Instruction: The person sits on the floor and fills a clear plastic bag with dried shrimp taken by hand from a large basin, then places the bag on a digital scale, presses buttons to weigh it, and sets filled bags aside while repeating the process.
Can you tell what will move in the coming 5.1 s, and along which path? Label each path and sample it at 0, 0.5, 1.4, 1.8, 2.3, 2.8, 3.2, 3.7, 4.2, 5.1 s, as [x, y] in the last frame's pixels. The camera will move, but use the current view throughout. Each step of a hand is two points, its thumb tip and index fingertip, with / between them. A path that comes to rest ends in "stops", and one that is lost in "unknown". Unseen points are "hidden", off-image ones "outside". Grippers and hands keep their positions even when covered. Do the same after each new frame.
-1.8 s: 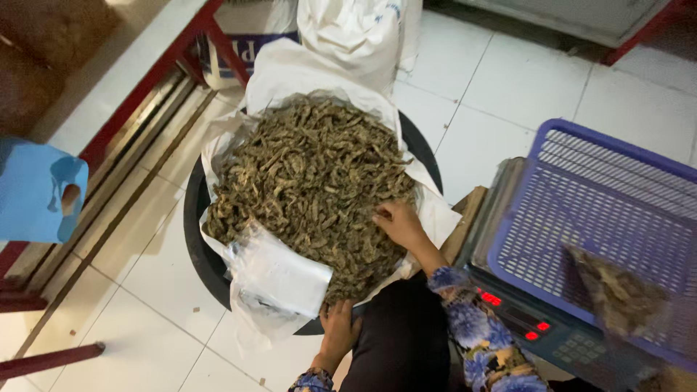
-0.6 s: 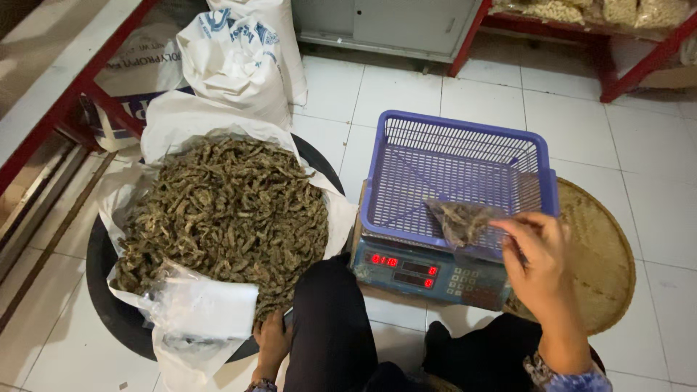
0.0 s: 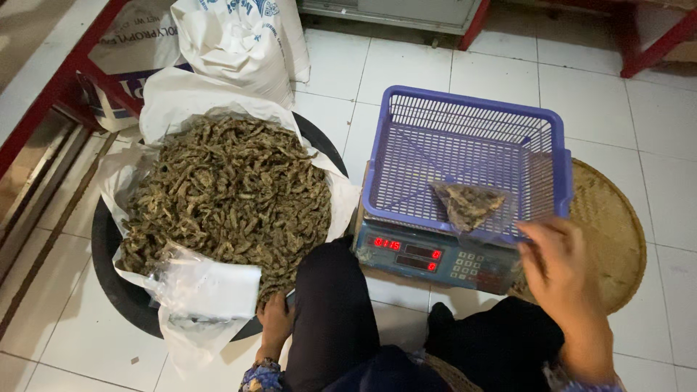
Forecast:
filled clear plastic bag of dried shrimp: [470, 207] [550, 212] [591, 276] [575, 279] hidden hidden hidden hidden hidden hidden
clear plastic bag with small white label: hidden hidden hidden hidden hidden hidden [212, 272] [296, 277] [337, 274] [279, 280]
left hand: [297, 300]/[290, 282] [287, 297]/[284, 287] [290, 287]/[282, 281] [274, 299]/[266, 292] [262, 275]/[251, 271] [256, 272]/[248, 264] [240, 269]/[239, 269] [277, 275]/[278, 274] [341, 313]/[344, 300] [300, 290]/[291, 292]
right hand: [520, 246]/[522, 226] [635, 203]/[638, 202] [623, 269]/[622, 270] [577, 297]/[581, 296] unknown

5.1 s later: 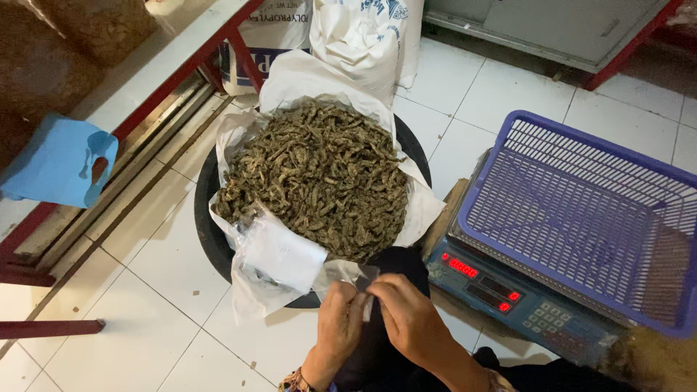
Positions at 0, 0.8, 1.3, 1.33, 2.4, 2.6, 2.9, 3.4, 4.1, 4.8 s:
clear plastic bag with small white label: [348, 281] [343, 244] [337, 276] [334, 275] [327, 309] [329, 303] [318, 285] [322, 258] [309, 233] [320, 208]
left hand: [362, 296]/[355, 296] [361, 288]/[360, 279] [355, 317]/[349, 315] [354, 319]/[347, 317] [257, 289]/[296, 263] [283, 279]/[299, 257] [283, 262]/[287, 258] [295, 232]/[298, 229] [266, 218]/[288, 212] [276, 210]/[304, 197]
right hand: [380, 305]/[371, 286] [363, 320]/[359, 290] [332, 319]/[330, 292] [330, 320]/[327, 294] [327, 328]/[303, 302] [315, 310]/[296, 286] [309, 299]/[297, 269] [313, 268]/[296, 245] [381, 147]/[377, 141] [388, 157]/[386, 154]

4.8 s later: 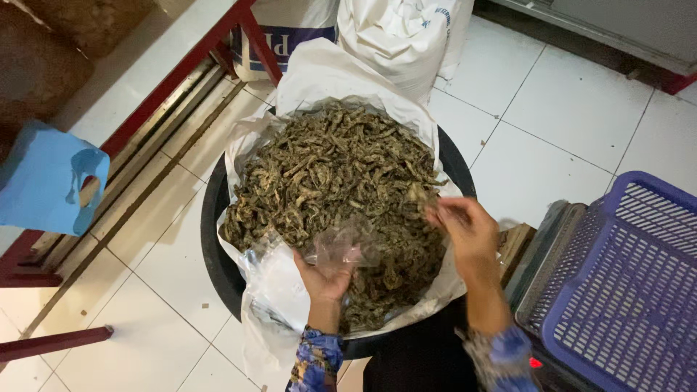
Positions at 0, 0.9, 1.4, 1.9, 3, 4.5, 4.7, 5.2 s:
clear plastic bag with small white label: [343, 248] [354, 253] [362, 295] [345, 299] [360, 241] [343, 260] [346, 257] [358, 239]
left hand: [292, 250]/[325, 232] [291, 256]/[322, 225] [333, 268]/[343, 252] [312, 280]/[328, 276] [314, 245]/[329, 233] [302, 263]/[321, 257] [302, 259]/[318, 253] [312, 244]/[318, 239]
right hand: [438, 211]/[434, 205] [393, 267]/[385, 247] [392, 338]/[368, 303] [377, 322]/[363, 319] [445, 203]/[451, 193] [406, 195]/[410, 179] [406, 199]/[409, 186] [404, 213]/[412, 201]

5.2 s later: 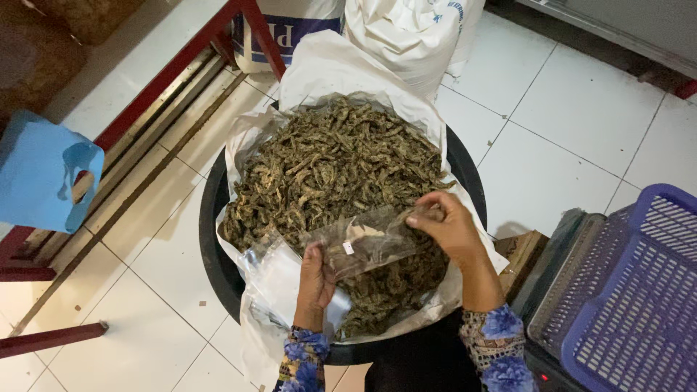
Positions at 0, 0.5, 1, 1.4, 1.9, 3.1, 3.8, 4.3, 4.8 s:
clear plastic bag with small white label: [362, 243] [351, 255] [349, 288] [346, 273] [347, 269] [340, 266] [346, 261] [346, 264] [341, 270]
handful of dried shrimp: hidden hidden hidden hidden hidden [408, 236] [397, 264] [394, 260] [370, 261]
left hand: [314, 246]/[320, 241] [313, 258]/[322, 253] [314, 289]/[337, 283] [311, 280]/[331, 276] [310, 282]/[326, 277] [292, 275]/[309, 265] [297, 274]/[310, 266] [301, 274]/[317, 262] [306, 273]/[327, 254]
right hand: [411, 218]/[419, 206] [374, 243]/[373, 239] [438, 195]/[443, 187] [409, 240]/[412, 212] [407, 243]/[413, 214] [416, 238]/[415, 206] [391, 253]/[383, 234] [384, 251]/[378, 231] [360, 262]/[363, 236]

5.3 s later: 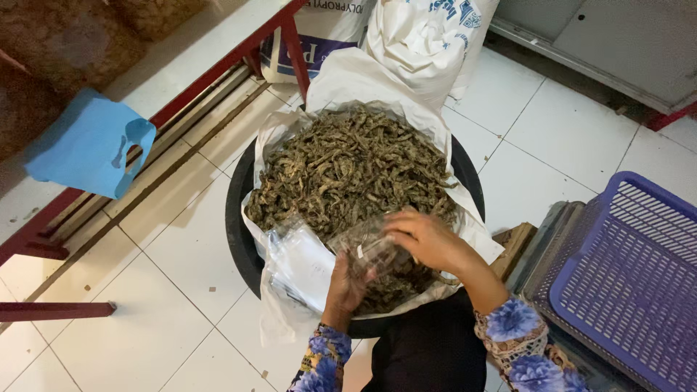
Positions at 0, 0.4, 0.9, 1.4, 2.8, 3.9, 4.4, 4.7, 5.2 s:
clear plastic bag with small white label: [368, 250] [375, 258] [381, 262] [371, 282] [367, 253] [381, 268] [356, 259] [356, 264] [364, 262]
left hand: [340, 251]/[357, 240] [352, 257]/[368, 247] [355, 260]/[371, 252] [332, 265]/[353, 259] [329, 253]/[340, 249] [351, 262]/[366, 256] [324, 264]/[338, 254] [321, 268]/[338, 257] [327, 268]/[339, 262]
right hand: [387, 236]/[381, 231] [394, 254]/[386, 249] [408, 258]/[392, 255] [402, 297]/[395, 300] [449, 227]/[449, 218] [404, 256]/[395, 248] [456, 200]/[449, 191] [432, 247]/[416, 232] [430, 246]/[423, 236]

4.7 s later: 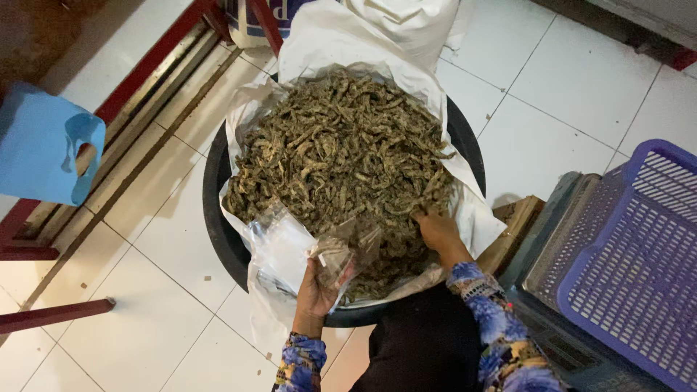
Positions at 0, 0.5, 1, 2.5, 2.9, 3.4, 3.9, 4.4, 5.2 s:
clear plastic bag with small white label: [346, 250] [354, 248] [367, 239] [368, 253] [377, 254] [360, 273] [324, 271] [346, 259] [368, 267]
left hand: [308, 259]/[327, 244] [316, 257]/[328, 249] [330, 244]/[341, 241] [338, 253]/[345, 239] [346, 255]/[351, 238] [325, 268]/[343, 261] [310, 271]/[328, 257] [313, 265]/[336, 252] [329, 266]/[342, 255]
right hand: [428, 225]/[410, 209] [426, 224]/[418, 214] [428, 195]/[431, 181] [427, 262]/[415, 252] [418, 233]/[415, 230] [368, 262]/[369, 258] [405, 211]/[406, 199] [404, 210]/[407, 202] [417, 251]/[414, 241]

